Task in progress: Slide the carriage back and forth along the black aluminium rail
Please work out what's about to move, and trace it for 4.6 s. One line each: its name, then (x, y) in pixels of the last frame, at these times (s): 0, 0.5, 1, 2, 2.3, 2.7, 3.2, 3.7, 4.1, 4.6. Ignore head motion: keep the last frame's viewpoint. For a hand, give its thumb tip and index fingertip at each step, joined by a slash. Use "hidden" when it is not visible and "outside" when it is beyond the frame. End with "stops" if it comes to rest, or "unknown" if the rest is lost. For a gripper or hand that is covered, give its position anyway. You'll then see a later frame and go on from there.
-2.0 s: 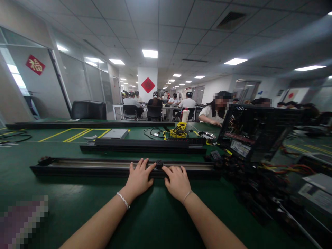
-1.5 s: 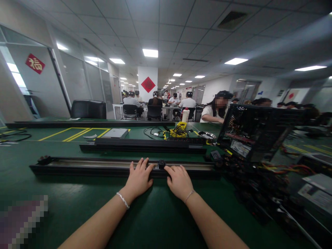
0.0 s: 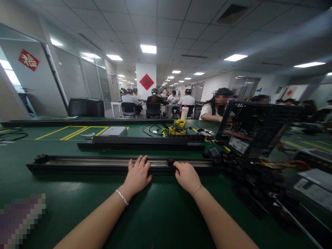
small black rail carriage: (171, 162) (175, 162) (176, 163) (180, 163) (181, 162) (183, 162) (185, 162) (188, 163) (190, 162) (191, 162)
right hand: (177, 170)/(173, 167) (180, 169)/(177, 168) (180, 169)/(179, 169) (190, 169)/(184, 167) (190, 169)/(184, 167) (192, 168)/(186, 168) (194, 168)/(189, 167) (196, 167)/(191, 167) (193, 164)/(193, 169) (188, 161)/(188, 159)

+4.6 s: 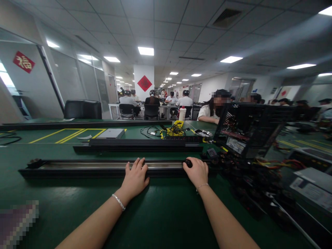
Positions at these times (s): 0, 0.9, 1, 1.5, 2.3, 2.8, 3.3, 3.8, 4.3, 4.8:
small black rail carriage: (189, 163) (190, 161) (189, 162) (192, 162) (195, 161) (198, 161) (201, 162) (205, 162) (207, 162) (209, 162)
right hand: (185, 163)/(186, 160) (187, 164)/(189, 157) (187, 164)/(190, 157) (191, 164)/(191, 157) (194, 164)/(195, 158) (197, 164)/(197, 158) (197, 164)/(203, 158) (202, 164)/(207, 158) (203, 164)/(208, 158) (205, 164)/(209, 158)

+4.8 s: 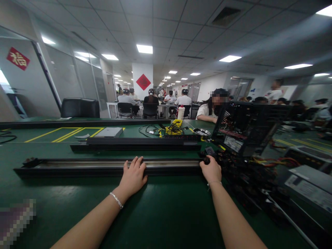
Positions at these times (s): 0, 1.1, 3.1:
right hand: (203, 162)/(207, 156) (207, 162)/(211, 158) (235, 164)/(253, 160)

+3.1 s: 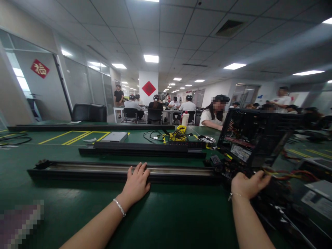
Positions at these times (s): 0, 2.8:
black rail carriage with rollers: (43, 165) (62, 164)
left hand: (148, 182)/(150, 172) (66, 170)/(69, 164)
right hand: (244, 175)/(264, 171) (193, 170)/(190, 165)

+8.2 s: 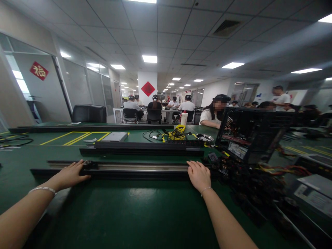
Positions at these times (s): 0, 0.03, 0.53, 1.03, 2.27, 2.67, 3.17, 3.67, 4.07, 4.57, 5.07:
black rail carriage with rollers: (91, 166) (91, 166) (95, 165) (97, 166) (103, 166) (103, 166) (106, 166) (109, 166) (110, 165) (112, 165) (114, 165)

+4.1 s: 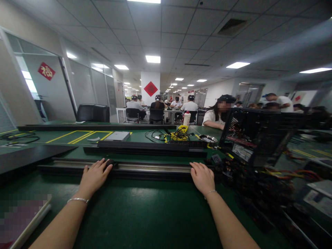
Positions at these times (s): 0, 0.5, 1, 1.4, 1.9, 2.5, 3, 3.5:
black rail carriage with rollers: (112, 165) (114, 165) (116, 165) (118, 165) (118, 165) (121, 164) (124, 165) (125, 165)
left hand: (109, 168)/(110, 162) (111, 168)/(112, 162) (112, 168)/(113, 162) (114, 168)/(116, 162) (115, 168)/(116, 162) (118, 168)/(119, 162) (121, 169)/(122, 162) (123, 169)/(123, 162)

